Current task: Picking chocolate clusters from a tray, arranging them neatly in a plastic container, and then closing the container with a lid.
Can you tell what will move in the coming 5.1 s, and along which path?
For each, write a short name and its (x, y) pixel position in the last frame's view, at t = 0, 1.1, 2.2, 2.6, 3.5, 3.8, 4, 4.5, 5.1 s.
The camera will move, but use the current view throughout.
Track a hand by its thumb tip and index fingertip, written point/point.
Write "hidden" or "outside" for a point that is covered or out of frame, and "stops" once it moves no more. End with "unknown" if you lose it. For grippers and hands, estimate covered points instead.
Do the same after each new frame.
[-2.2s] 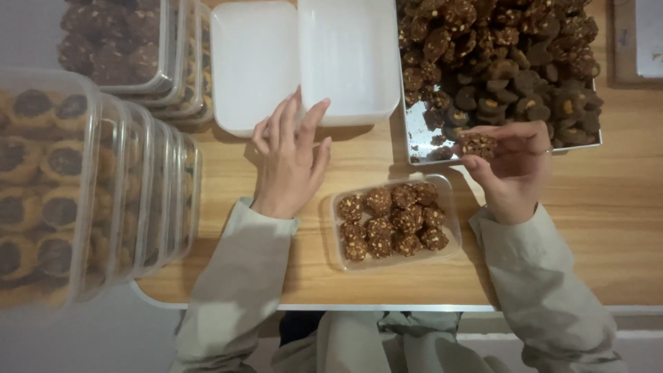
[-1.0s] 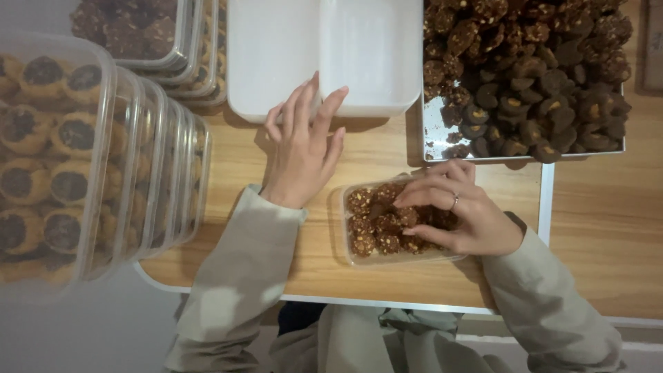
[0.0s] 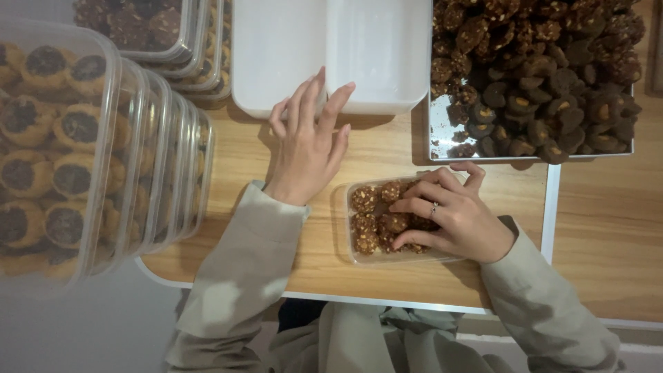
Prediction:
right hand: (391, 250)/(394, 209) (396, 234)/(395, 224) (574, 113)/(574, 108) (629, 95)/(649, 75) (611, 75)/(623, 42) (613, 81)/(628, 39) (616, 76)/(634, 31) (619, 84)/(628, 43) (653, 69)/outside

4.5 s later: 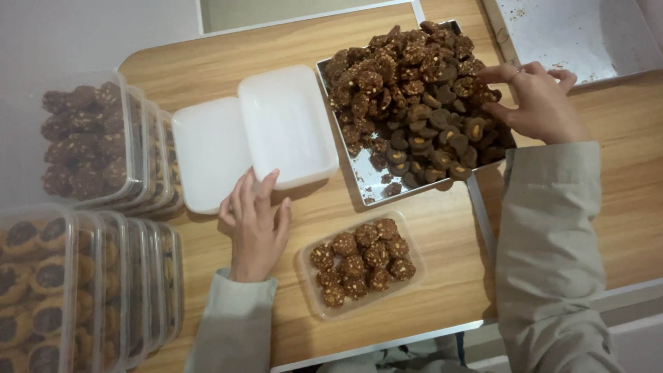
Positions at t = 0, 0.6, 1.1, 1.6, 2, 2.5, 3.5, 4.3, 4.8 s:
nutty chocolate cluster: (487, 94) (497, 82) (435, 97) (436, 100) (422, 114) (376, 148) (314, 257) (324, 257) (326, 256)
right hand: (485, 108)/(478, 80) (497, 94)/(499, 54) (438, 110)/(430, 83) (434, 122)/(430, 83) (425, 120)/(415, 101) (399, 124)/(372, 129) (330, 264)/(311, 243) (327, 267)/(317, 253) (323, 263)/(314, 250)

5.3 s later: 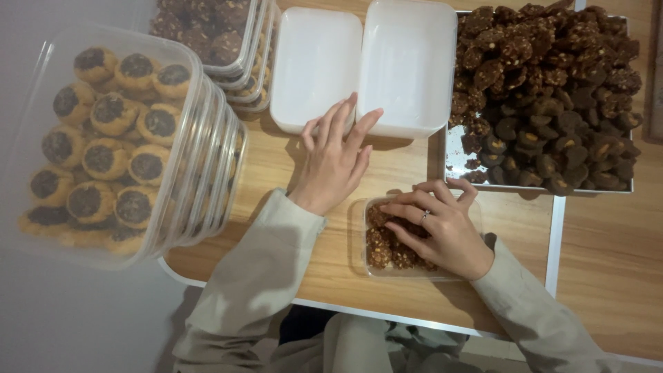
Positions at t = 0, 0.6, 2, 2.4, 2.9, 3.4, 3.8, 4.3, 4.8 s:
nutty chocolate cluster: hidden hidden (628, 106) (628, 106) (618, 100) (629, 106) (654, 100) (633, 114) (636, 114)
right hand: (386, 222)/(385, 211) (386, 223)/(382, 211) (649, 105)/(660, 84) (629, 108)/(636, 87) (612, 107)/(621, 92) (605, 114)/(615, 102) (627, 115)/(653, 105) (609, 142)/(647, 97) (608, 141)/(632, 101)

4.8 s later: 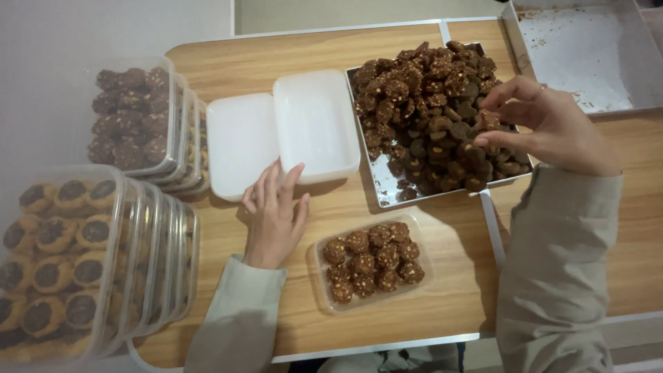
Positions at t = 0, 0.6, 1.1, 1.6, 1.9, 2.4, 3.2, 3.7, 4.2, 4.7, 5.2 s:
nutty chocolate cluster: (487, 121) (475, 127) (470, 128) (467, 112) (461, 114) (442, 131) (399, 170) (347, 272) stops
left hand: (305, 197)/(301, 168) (305, 197)/(301, 168) (305, 197)/(300, 167) (306, 198)/(301, 167) (306, 197)/(301, 166) (306, 198)/(301, 166) (306, 198)/(303, 167) (302, 197)/(304, 167) (304, 197)/(306, 168) (300, 194)/(292, 160) (279, 188)/(280, 175)
right hand: (484, 144)/(488, 111) (472, 153)/(464, 120) (463, 154)/(460, 117) (453, 133)/(465, 97) (452, 132)/(459, 99) (450, 154)/(442, 110) (407, 185)/(386, 166) (352, 293)/(339, 257) (351, 297)/(347, 262) (357, 285)/(348, 262) (354, 274)/(349, 268)

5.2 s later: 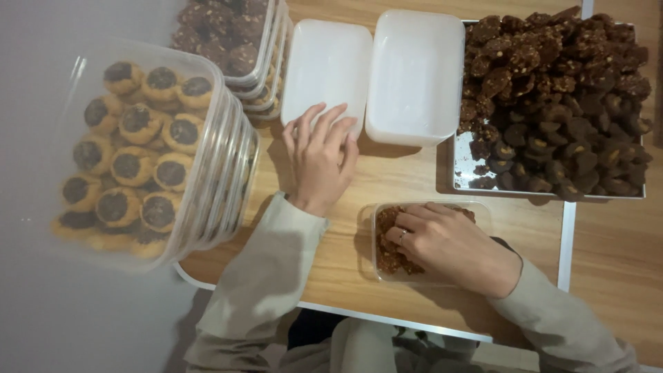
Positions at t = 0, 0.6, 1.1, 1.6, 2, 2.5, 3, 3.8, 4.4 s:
clear plastic lid: (327, 79) (327, 79) (327, 79) (326, 77) (324, 77) (321, 62) (340, 73) (496, 168) (475, 156)
stack of empty white plastic containers: (415, 77) (415, 77) (415, 77) (415, 71) (419, 59) (419, 54) stops
left hand: (351, 137)/(355, 123) (362, 139)/(353, 126) (358, 136)/(357, 125) (357, 136)/(352, 125) (347, 125)/(342, 117) (324, 124)/(320, 119) (318, 144)/(327, 136) (414, 223)/(402, 208) (424, 192)/(424, 179)
right hand: (403, 247)/(399, 239) (402, 244)/(403, 236) (421, 200)/(419, 176) (430, 174)/(430, 135) (441, 156)/(438, 117) (430, 170)/(435, 120) (447, 181)/(465, 119) (563, 194)/(553, 176) (518, 197)/(497, 186)

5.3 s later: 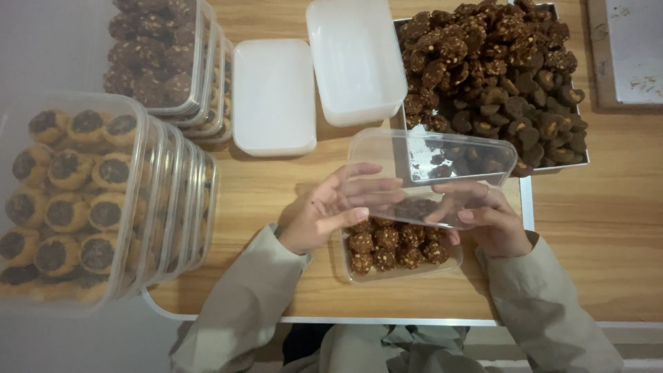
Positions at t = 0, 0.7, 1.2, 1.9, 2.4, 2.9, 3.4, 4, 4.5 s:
clear plastic lid: (428, 178) (427, 180) (418, 191) (418, 205) (421, 210) (418, 219) (421, 222) stops
left hand: (369, 217)/(383, 170) (367, 214)/(381, 176) (358, 193)/(381, 166) (353, 190)/(380, 172) (356, 203)/(387, 172) (351, 212)/(378, 176) (351, 221)/(382, 183) (351, 219)/(379, 176) (346, 215)/(378, 172)
right hand: (465, 220)/(435, 190) (465, 217)/(432, 193) (465, 219)/(431, 200) (480, 228)/(451, 186) (488, 227)/(452, 181) (487, 236)/(455, 191) (492, 241)/(469, 188) (499, 217)/(457, 179) (489, 210)/(459, 176)

